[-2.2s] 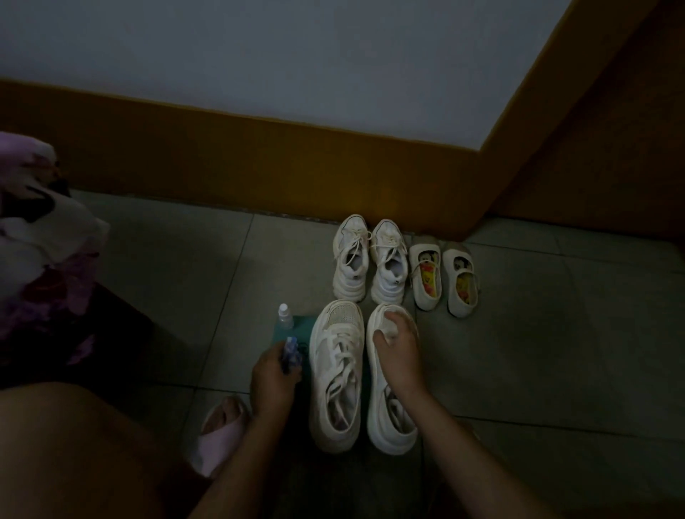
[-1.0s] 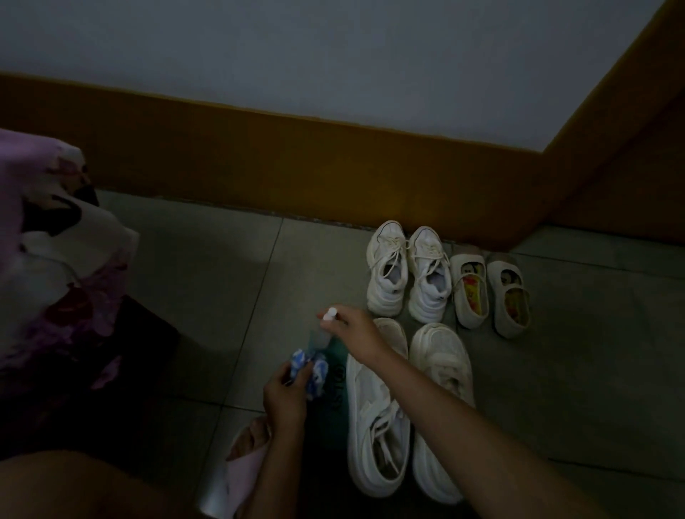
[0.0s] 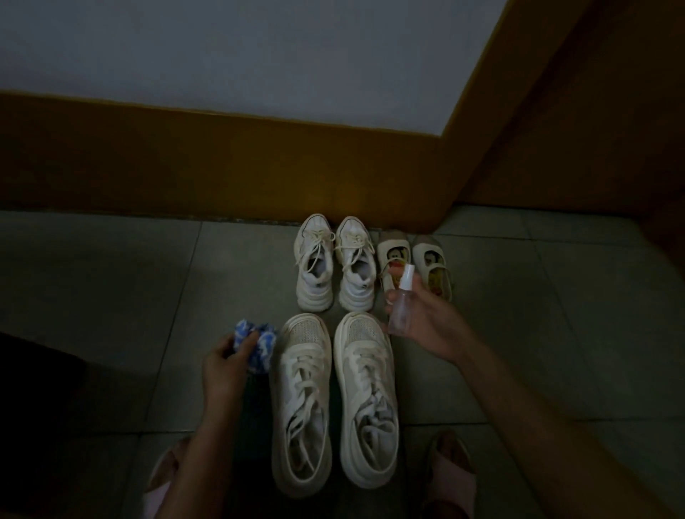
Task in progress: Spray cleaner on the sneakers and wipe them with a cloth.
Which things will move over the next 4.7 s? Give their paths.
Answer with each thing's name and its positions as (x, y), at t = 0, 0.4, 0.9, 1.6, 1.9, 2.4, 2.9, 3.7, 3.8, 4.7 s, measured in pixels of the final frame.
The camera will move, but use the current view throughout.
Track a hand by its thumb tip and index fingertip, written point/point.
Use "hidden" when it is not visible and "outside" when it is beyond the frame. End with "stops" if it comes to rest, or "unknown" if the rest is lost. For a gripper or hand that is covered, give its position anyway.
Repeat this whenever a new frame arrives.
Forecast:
small clear spray bottle: (402, 302) (400, 299) (384, 306) (397, 320) (402, 326) (411, 336) (412, 348) (399, 312) (391, 307) hidden
blue and white cloth: (256, 346) (257, 345) (254, 346) (252, 350) (251, 351) (250, 353) (250, 356) (248, 357) (247, 357) (241, 357)
left hand: (255, 334)/(256, 335) (257, 334)/(258, 335) (254, 336)/(256, 338) (251, 339)/(253, 342) (251, 341)/(252, 342) (251, 341)/(250, 338) (249, 345)/(250, 343) (247, 347)/(249, 346) (247, 347)/(248, 346) (241, 347)/(240, 349)
right hand: (413, 273)/(391, 275) (408, 279)/(390, 286) (358, 292)/(365, 302) (340, 299)/(363, 304) (337, 291)/(366, 291) (395, 309)/(392, 320) (396, 318)/(392, 333) (380, 289)/(385, 305) (371, 284)/(373, 298) (289, 298)/(313, 303)

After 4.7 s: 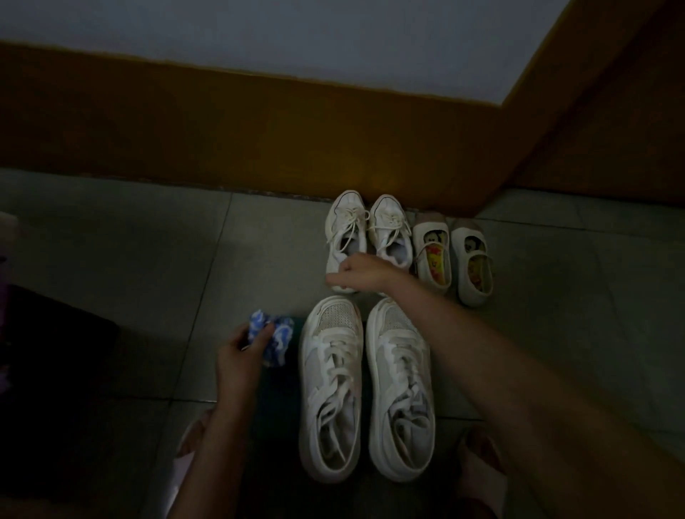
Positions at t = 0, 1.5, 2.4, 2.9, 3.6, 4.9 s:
blue and white cloth: (272, 337) (270, 339) (270, 343) (270, 344) (256, 343) (307, 319)
left hand: (272, 326)/(271, 329) (271, 329)/(271, 335) (271, 333)/(272, 334) (271, 333)/(273, 335) (254, 332)/(253, 336) (305, 297)/(294, 295)
right hand: (323, 278)/(347, 285) (357, 283)/(380, 293) (353, 294)/(356, 300) (355, 292)/(365, 296) (318, 266)/(313, 262) (310, 313)/(308, 284)

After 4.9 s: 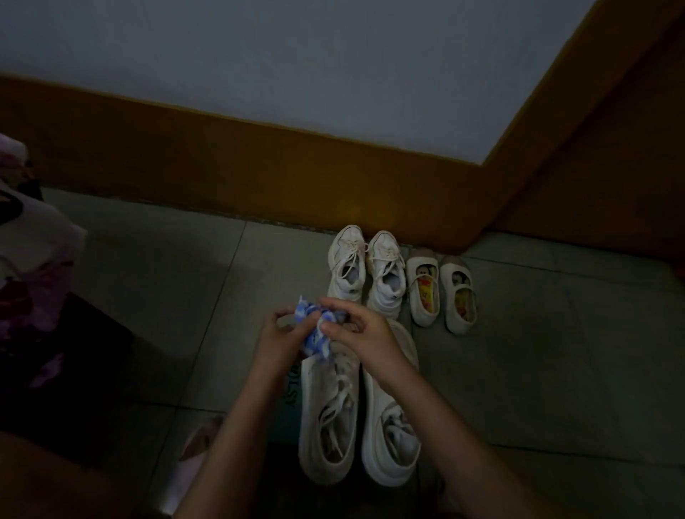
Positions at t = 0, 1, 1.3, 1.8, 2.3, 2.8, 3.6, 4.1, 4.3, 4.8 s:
blue and white cloth: (317, 327) (399, 331) (410, 330) (407, 332) (411, 339) (412, 340) (397, 309) (406, 318) (410, 324) (422, 354)
left hand: (316, 309)/(306, 308) (394, 327)/(397, 317) (387, 311)/(393, 301) (403, 322)/(402, 317) (407, 326)/(409, 318) (408, 336)/(410, 319) (416, 376)/(369, 353) (398, 379)/(370, 358) stops
right hand: (321, 322)/(320, 298) (406, 323)/(408, 313) (411, 324)/(420, 314) (406, 325)/(402, 321) (421, 319)/(398, 316) (421, 324)/(397, 325) (393, 305)/(393, 300) (403, 319)/(400, 314) (409, 326)/(402, 319) (418, 360)/(415, 353)

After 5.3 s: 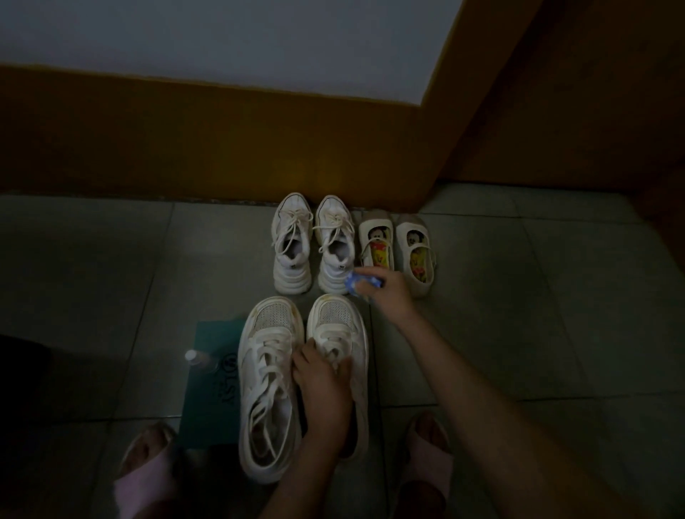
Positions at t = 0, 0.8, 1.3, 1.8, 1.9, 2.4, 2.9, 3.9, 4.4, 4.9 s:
blue and white cloth: (362, 282) (364, 317) (372, 345) (365, 331) (367, 337) (381, 341) (375, 390) (366, 477) (349, 384) (255, 315)
white mesh low-top sneaker: (339, 378) (339, 378) (339, 380) (339, 382) (340, 383) (340, 383) (339, 385) (337, 389) (336, 402) (333, 384)
left hand: (347, 356)/(312, 341) (345, 355)/(313, 348) (343, 355)/(309, 343) (346, 355)/(310, 345) (345, 356)/(311, 346) (350, 360)/(312, 343) (343, 363)/(311, 337) (346, 364)/(307, 340) (339, 361)/(348, 348) (253, 291)/(262, 302)
right hand: (358, 284)/(355, 272) (359, 321)/(354, 313) (366, 350)/(360, 341) (363, 342)/(353, 327) (366, 350)/(356, 338) (377, 343)/(374, 329) (367, 387)/(366, 371) (363, 473)/(358, 452) (347, 381)/(354, 373) (299, 355)/(361, 320)

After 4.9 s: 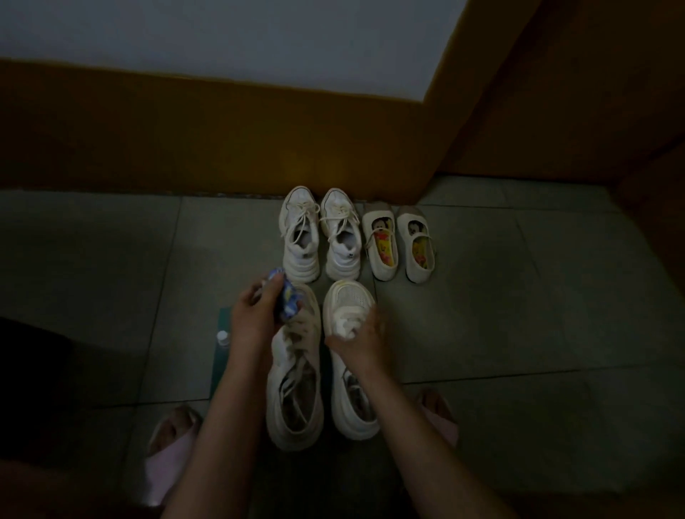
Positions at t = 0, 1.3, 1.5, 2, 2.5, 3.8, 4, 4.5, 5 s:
blue and white cloth: (284, 296) (363, 274) (360, 278) (360, 294) (370, 260) (355, 300) (358, 308) (359, 324) (367, 362)
white mesh low-top sneaker: (352, 360) (374, 356) stops
left hand: (282, 274)/(289, 285) (368, 271)/(372, 270) (364, 276)/(370, 269) (361, 302)/(367, 288) (367, 258)/(371, 249) (358, 303)/(358, 293) (358, 311)/(359, 300) (356, 325)/(359, 314) (365, 364)/(366, 352)
right hand: (320, 334)/(375, 302) (365, 338)/(388, 305) (365, 339)/(388, 306) (369, 341)/(387, 311) (368, 339)/(387, 309) (368, 339)/(385, 311) (370, 336)/(385, 310) (373, 332)/(383, 310) (375, 332)/(386, 312)

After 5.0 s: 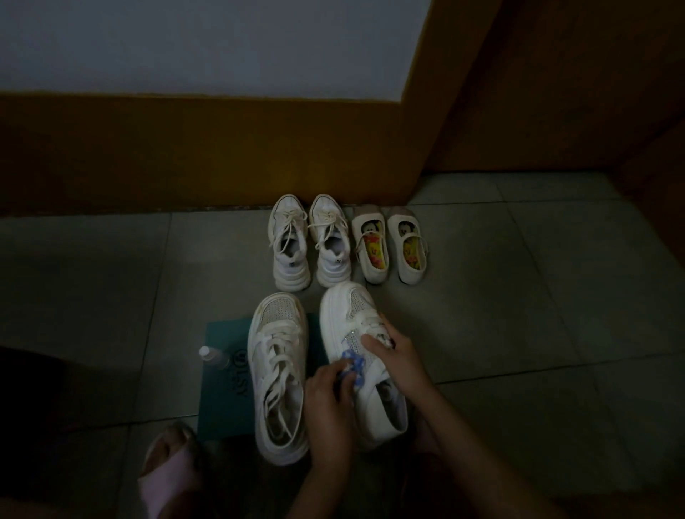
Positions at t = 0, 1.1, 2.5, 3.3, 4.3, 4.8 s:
blue and white cloth: (352, 369) (364, 436) (332, 417) (413, 428) (378, 421) (382, 436)
white mesh low-top sneaker: (362, 364) (355, 363) (341, 389) (343, 379) (350, 366) (348, 363)
left hand: (350, 372)/(351, 359) (368, 443)/(373, 425) (312, 410)/(332, 395) (358, 437)/(359, 415) (360, 364)/(366, 369) (357, 363)/(361, 367)
right hand: (361, 338)/(372, 316) (355, 341)/(370, 315) (336, 419)/(333, 379) (402, 421)/(412, 407) (367, 445)/(371, 422) (385, 441)/(395, 426)

